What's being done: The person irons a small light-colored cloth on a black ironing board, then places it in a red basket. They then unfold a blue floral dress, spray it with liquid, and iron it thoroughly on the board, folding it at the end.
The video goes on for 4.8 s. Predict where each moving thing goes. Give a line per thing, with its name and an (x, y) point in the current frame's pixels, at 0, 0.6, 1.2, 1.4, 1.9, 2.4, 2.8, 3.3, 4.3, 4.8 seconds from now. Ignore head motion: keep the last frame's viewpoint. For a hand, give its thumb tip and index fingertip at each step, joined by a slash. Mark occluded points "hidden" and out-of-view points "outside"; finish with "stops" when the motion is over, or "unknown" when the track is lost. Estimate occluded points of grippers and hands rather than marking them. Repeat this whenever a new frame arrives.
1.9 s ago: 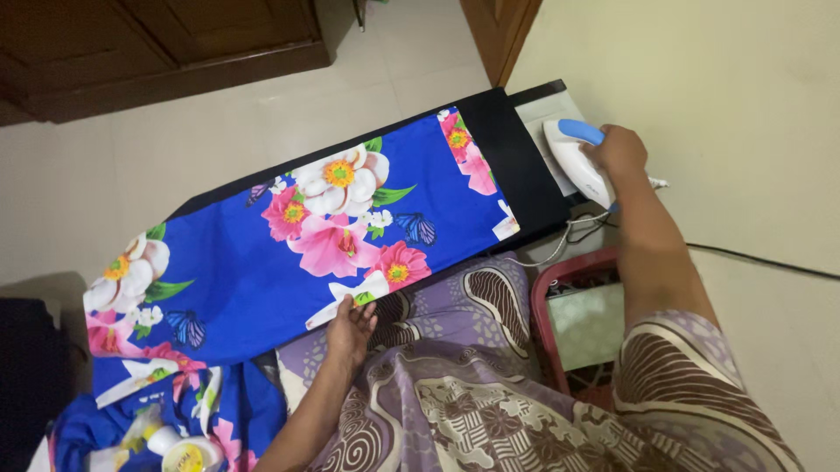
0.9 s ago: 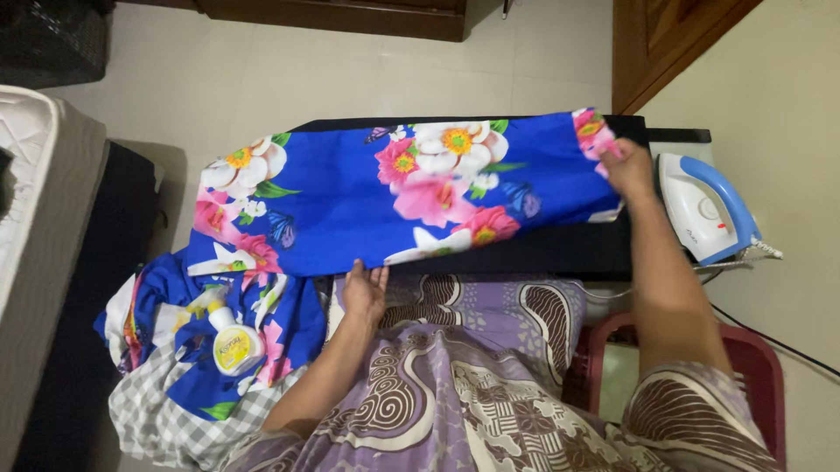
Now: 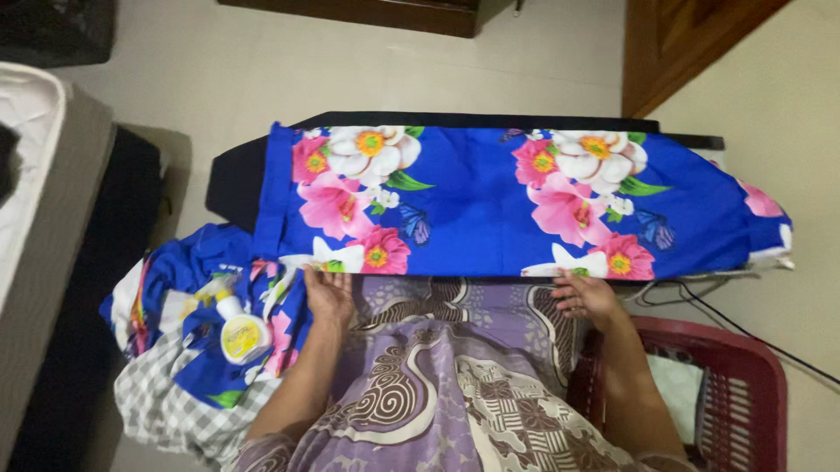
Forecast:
white and blue iron: (778, 206) (778, 206) (778, 206) (778, 206) (778, 206) (778, 206) (783, 173) (833, 147) (582, 140) (565, 203)
blue floral dress: (505, 203) (502, 198) (508, 172) (499, 115) (498, 149) (498, 184) (497, 175) stops
left hand: (303, 267)/(319, 258) (258, 240)/(264, 253) (244, 150)/(262, 153) (200, 57)/(221, 58) (256, 175)/(257, 179) (285, 227)/(263, 225) (457, 232)/(447, 195) (497, 245)/(494, 204) (493, 250)/(491, 209) (488, 240)/(482, 204)
right hand: (567, 272)/(558, 284) (634, 251)/(634, 252) (662, 188)/(662, 193) (741, 126)/(739, 138) (673, 200)/(683, 192) (694, 240)/(706, 252) (754, 190)/(771, 164) (792, 182)/(808, 163) (562, 141)/(576, 106) (538, 224)/(547, 177)

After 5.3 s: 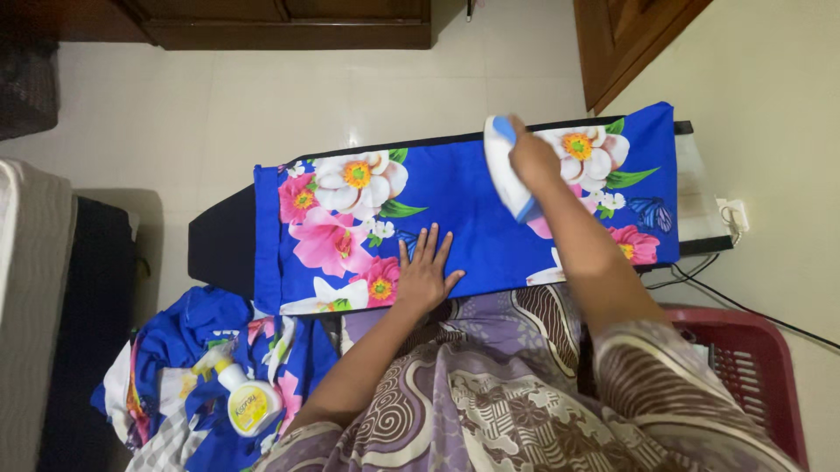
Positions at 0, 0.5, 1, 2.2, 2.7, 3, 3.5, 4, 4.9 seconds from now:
white and blue iron: (509, 168) (496, 270) (473, 173) (404, 202) (387, 220) (377, 184) (330, 198) (321, 243) (558, 229)
blue floral dress: (466, 218) (466, 218) (466, 218) (466, 218) (488, 210) (488, 200) (484, 199) (488, 194) (480, 206)
left hand: (464, 271)/(448, 232) (435, 260)/(420, 227) (430, 269)/(406, 232) (291, 222)/(276, 210) (297, 208)/(284, 211) (294, 175)/(281, 178) (293, 165)/(283, 162) (293, 165)/(282, 163) (290, 252)/(280, 256)
right hand: (521, 152)/(515, 116) (502, 265)/(493, 222) (486, 155)/(480, 119) (407, 190)/(409, 148) (386, 202)/(407, 163) (371, 170)/(380, 129) (329, 192)/(334, 147) (321, 245)/(322, 201) (575, 217)/(575, 178)

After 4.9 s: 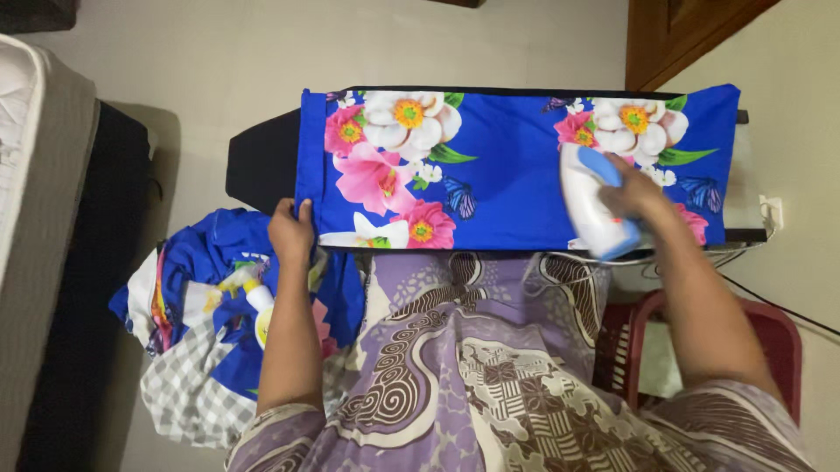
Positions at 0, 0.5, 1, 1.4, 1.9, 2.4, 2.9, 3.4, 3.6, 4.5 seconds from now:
white and blue iron: (598, 201) (509, 225) (482, 237) (542, 211) (351, 225) (359, 224) (368, 138) (377, 158) (382, 204) (348, 174)
blue floral dress: (514, 170) (504, 166) (494, 171) (496, 163) (503, 176) (511, 169) (504, 159) (504, 159) (505, 159) (509, 166)
left hand: (306, 202)/(296, 205) (290, 212)/(286, 218) (287, 212)/(283, 218) (294, 216)/(288, 215) (299, 214)/(297, 212) (302, 210)/(302, 208) (302, 213)/(296, 208) (305, 210)/(296, 210) (310, 212)/(300, 212) (301, 209)/(305, 210)
right hand: (603, 195)/(609, 155) (501, 229)/(490, 204) (477, 244)/(458, 222) (532, 203)/(536, 168) (338, 225)/(327, 194) (353, 227)/(336, 201) (360, 129)/(351, 107) (364, 149)/(362, 123) (368, 199)/(359, 166) (338, 174)/(322, 150)

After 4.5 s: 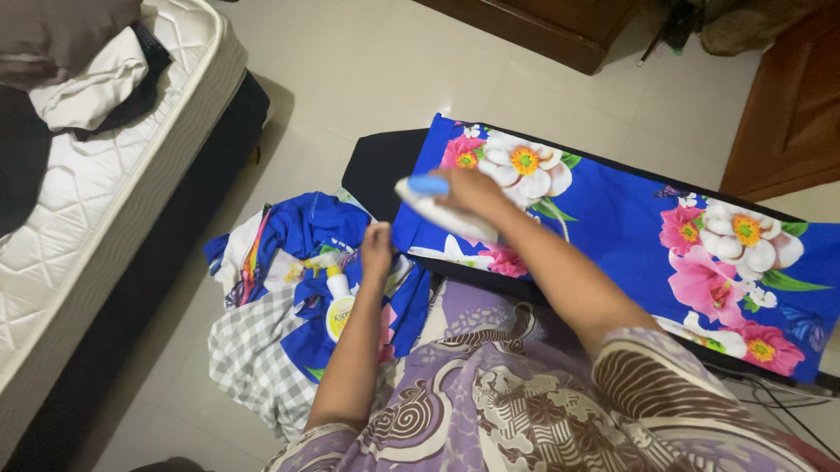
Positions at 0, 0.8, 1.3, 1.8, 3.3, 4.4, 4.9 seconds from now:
white and blue iron: (446, 207) (630, 257) (484, 228) (507, 187) (564, 209) (533, 186) (506, 260)
blue floral dress: (614, 244) (622, 256) stops
left hand: (386, 223)/(388, 226) (438, 210)/(426, 186) (413, 199)/(409, 180) (412, 202)/(408, 181) (400, 202)/(386, 186) (403, 192)/(394, 186) (403, 191)/(392, 184)
right hand: (437, 205)/(429, 178) (622, 236)/(637, 214) (473, 221)/(468, 191) (495, 171)/(497, 142) (560, 194)/(567, 164) (535, 161)/(543, 127) (495, 244)/(501, 205)

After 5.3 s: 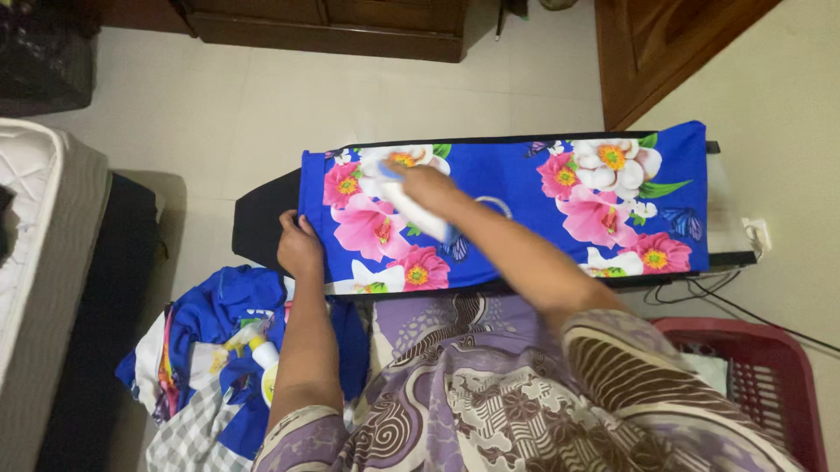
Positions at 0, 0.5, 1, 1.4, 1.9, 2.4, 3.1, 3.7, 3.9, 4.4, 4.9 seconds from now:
white and blue iron: (409, 199) (607, 197) (416, 268) (550, 215) (494, 245) (450, 212) (496, 255) (553, 211) (510, 217) (367, 224) (349, 209)
blue floral dress: (507, 212) (501, 214) (487, 209) (489, 212) (491, 208) (493, 212) (492, 211) (493, 215) (500, 212) (509, 208) (511, 207)
left hand: (302, 217)/(292, 214) (292, 224)/(280, 221) (286, 240)/(283, 253) (289, 240)/(285, 252) (290, 244)/(286, 255) (290, 241)/(286, 252) (292, 242)/(287, 254) (292, 243)/(290, 255) (292, 241)/(293, 252) (297, 237)/(295, 244) (308, 233)/(302, 240)
right hand: (411, 185)/(385, 161) (609, 181)/(615, 158) (413, 266)/(397, 235) (562, 200)/(562, 187) (489, 245)/(481, 230) (455, 191)/(454, 186) (491, 258)/(479, 241) (552, 211)/(552, 198) (507, 218)/(508, 203) (367, 209)/(363, 204) (347, 195)/(346, 188)

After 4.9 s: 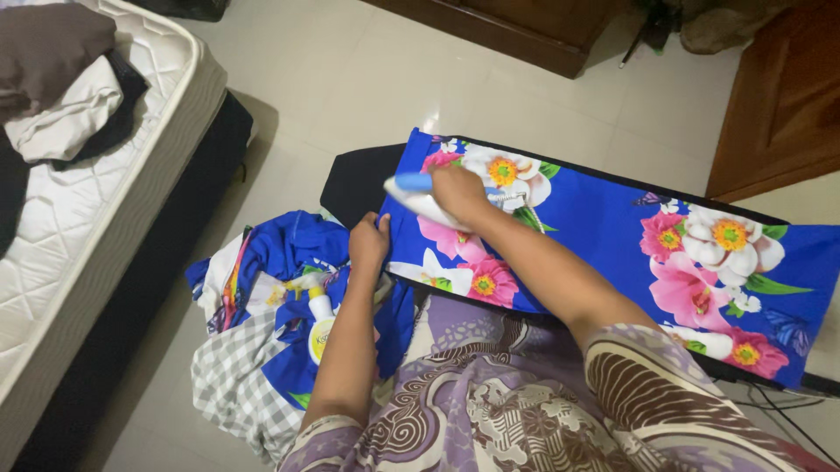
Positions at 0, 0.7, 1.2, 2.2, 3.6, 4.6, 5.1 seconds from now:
white and blue iron: (433, 201) (405, 244) (529, 181) (568, 252) (540, 284) (550, 241) (542, 237)
blue floral dress: (598, 246) (601, 250) (601, 250) (593, 250) (555, 237) (543, 245) (543, 245)
left hand: (386, 213)/(377, 217) (326, 228)/(301, 224) (430, 214)/(408, 185) (387, 196)/(374, 201) (335, 202)/(325, 209) (487, 256)/(456, 219) (484, 252)/(448, 218)
right hand: (437, 186)/(437, 178) (408, 230)/(406, 225) (527, 165)/(538, 155) (563, 243)/(567, 232) (530, 277)/(543, 255) (549, 230)/(555, 214) (532, 236)/(537, 219)

